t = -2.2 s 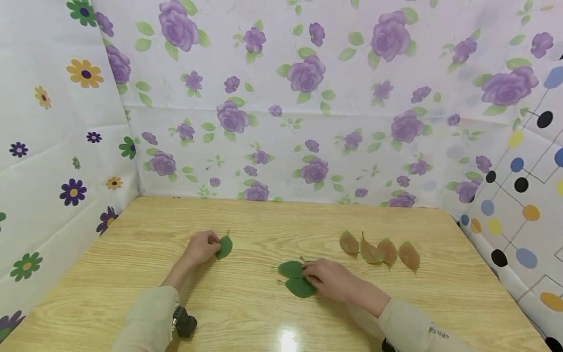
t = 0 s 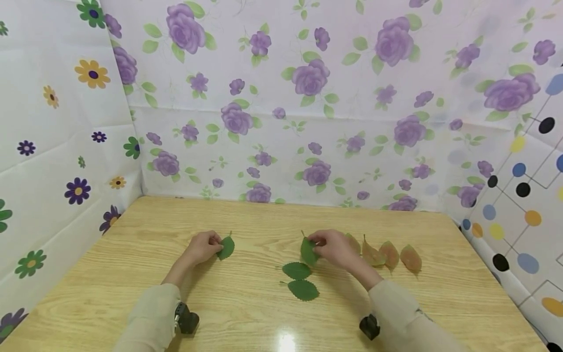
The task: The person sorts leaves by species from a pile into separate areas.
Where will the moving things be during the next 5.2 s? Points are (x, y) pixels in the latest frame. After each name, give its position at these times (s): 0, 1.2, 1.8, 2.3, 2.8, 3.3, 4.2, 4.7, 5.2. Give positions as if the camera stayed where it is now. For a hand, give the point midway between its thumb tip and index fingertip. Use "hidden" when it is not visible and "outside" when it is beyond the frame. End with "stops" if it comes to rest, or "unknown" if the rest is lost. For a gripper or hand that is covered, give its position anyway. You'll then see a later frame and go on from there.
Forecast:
green leaf: (309, 252) (245, 249) stops
left hand: (220, 244) (221, 244) (221, 244) (220, 244) (220, 244) (220, 244) (220, 243) (219, 241) (225, 231)
right hand: (307, 242) (248, 242) (244, 243) (243, 243) (242, 244) (243, 242) (269, 258) (300, 290) (302, 298)

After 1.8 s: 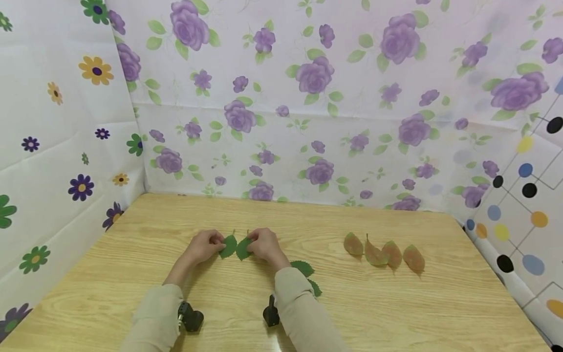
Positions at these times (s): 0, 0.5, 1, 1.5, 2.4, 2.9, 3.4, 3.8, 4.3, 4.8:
left hand: (223, 242) (223, 242) (222, 242) (222, 242) (222, 241) (221, 239) (228, 230) (278, 248) (297, 265) (294, 264)
right hand: (246, 242) (245, 241) (245, 242) (245, 240) (272, 257) (302, 289) (304, 297) (301, 299) stops

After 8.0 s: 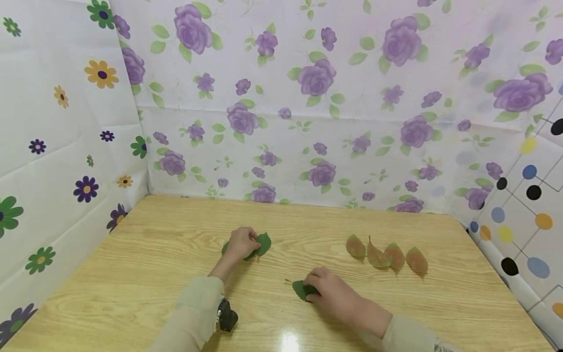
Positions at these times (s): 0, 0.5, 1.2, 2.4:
green leaf: (304, 290) (310, 289) (313, 284) (281, 243)
right hand: (302, 291) (302, 286) (306, 272) (283, 236)

